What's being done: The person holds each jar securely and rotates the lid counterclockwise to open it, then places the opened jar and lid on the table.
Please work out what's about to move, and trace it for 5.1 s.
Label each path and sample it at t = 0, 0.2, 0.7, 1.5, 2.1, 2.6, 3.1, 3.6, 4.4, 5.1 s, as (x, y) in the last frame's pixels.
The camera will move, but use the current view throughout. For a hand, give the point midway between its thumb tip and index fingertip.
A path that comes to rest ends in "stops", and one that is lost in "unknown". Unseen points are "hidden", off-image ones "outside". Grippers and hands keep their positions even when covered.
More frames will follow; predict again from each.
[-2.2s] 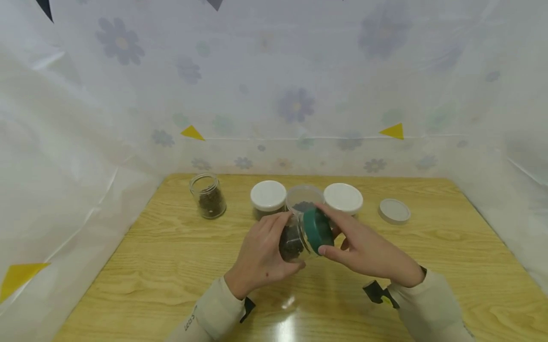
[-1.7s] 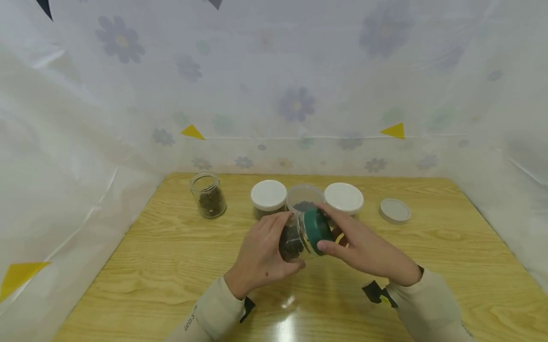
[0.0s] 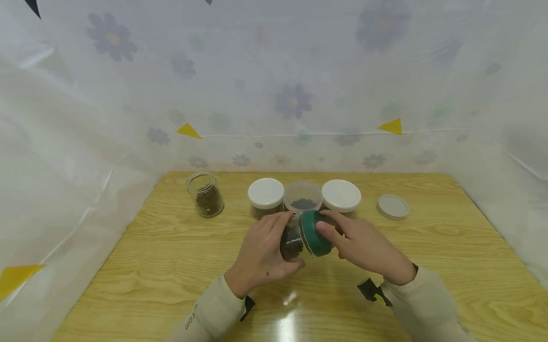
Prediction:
small glass jar with dark contents: (292, 237) (292, 238) (290, 239) (289, 241) (266, 236) (224, 238) (195, 236) (198, 228) (196, 221) (195, 219)
green lid: (316, 233) (315, 233) (312, 233) (312, 235) (325, 233) (332, 236) (337, 241) (340, 243) (343, 244) (354, 242)
left hand: (302, 237) (302, 238) (299, 239) (297, 240) (270, 236) (227, 236) (199, 232) (197, 224) (194, 216) (227, 225)
right hand: (319, 218) (316, 222) (314, 226) (311, 229) (322, 227) (330, 229) (335, 234) (339, 237) (342, 241) (355, 239)

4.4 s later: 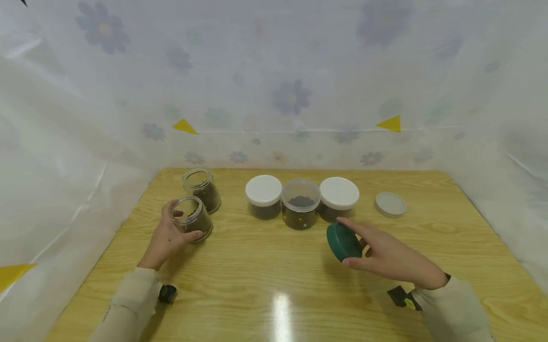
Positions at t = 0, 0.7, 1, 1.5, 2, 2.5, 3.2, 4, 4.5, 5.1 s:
green lid: (344, 242) (355, 240) (370, 238) (395, 230) (391, 227) (392, 226) (398, 228) stops
left hand: (191, 214) (225, 223) (256, 239) (258, 246) (253, 245) (257, 252) (266, 239) (268, 190) stops
right hand: (341, 239) (354, 237) (368, 235) (397, 230) (397, 228) (396, 228) (372, 219) (342, 227) (344, 228) (340, 231)

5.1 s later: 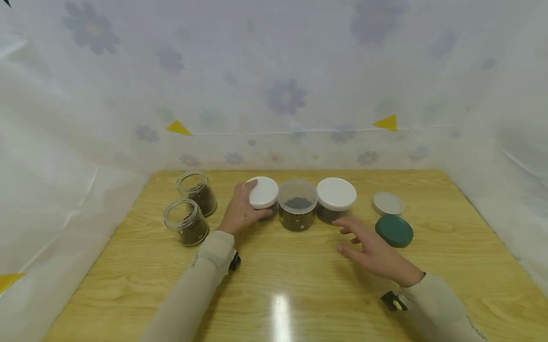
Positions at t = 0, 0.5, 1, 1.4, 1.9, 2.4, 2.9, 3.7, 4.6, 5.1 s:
clear plastic jar with dark beans: (265, 209) (265, 210) (257, 212) (274, 222) (287, 241) (291, 238) (296, 232) (294, 237) (288, 242) (290, 237)
white plastic lid: (262, 191) (262, 191) (254, 193) (280, 208) (305, 228) (311, 227) (316, 226) (315, 229) (308, 232) (309, 230)
left hand: (267, 195) (267, 195) (255, 194) (282, 210) (307, 228) (310, 231) (306, 231) (303, 235) stops
right hand: (337, 233) (336, 232) (339, 232) (325, 223) (307, 233) (315, 227) (314, 222) (311, 222) (307, 235) (316, 220)

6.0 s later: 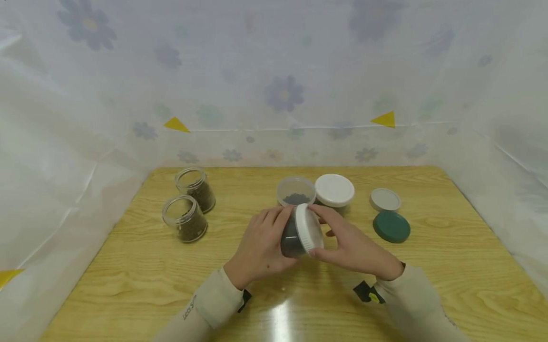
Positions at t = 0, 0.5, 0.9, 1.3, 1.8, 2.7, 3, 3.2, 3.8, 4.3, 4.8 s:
right hand: (311, 227) (314, 215) (312, 217) (310, 222) (310, 225) (313, 218) (310, 225) (310, 228) (318, 216) (313, 219) (310, 226)

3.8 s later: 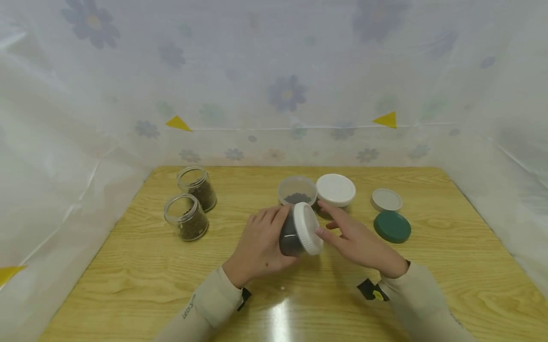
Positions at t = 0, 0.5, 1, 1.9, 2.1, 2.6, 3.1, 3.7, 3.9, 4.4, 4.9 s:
right hand: (319, 216) (314, 218) (312, 225) (312, 218) (311, 221) (311, 228) (319, 216) (314, 226) (313, 229) (313, 228) (318, 214)

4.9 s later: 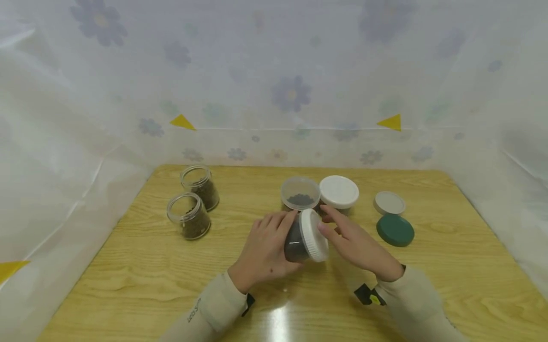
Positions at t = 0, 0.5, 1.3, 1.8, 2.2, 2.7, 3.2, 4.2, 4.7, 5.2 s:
clear plastic jar with dark beans: (294, 240) (297, 242) (292, 240) (295, 242) (296, 242) (296, 242) (298, 244) (250, 253) (210, 259) (192, 263)
white plastic lid: (314, 235) (317, 238) (313, 234) (316, 237) (315, 236) (316, 235) (316, 233) (324, 234) (330, 239) (336, 240)
left hand: (304, 237) (307, 239) (303, 237) (305, 238) (304, 238) (306, 239) (308, 238) (251, 250) (213, 257) (193, 261)
right hand: (321, 215) (317, 227) (317, 223) (321, 221) (317, 226) (315, 229) (315, 228) (323, 231) (328, 233) (334, 235)

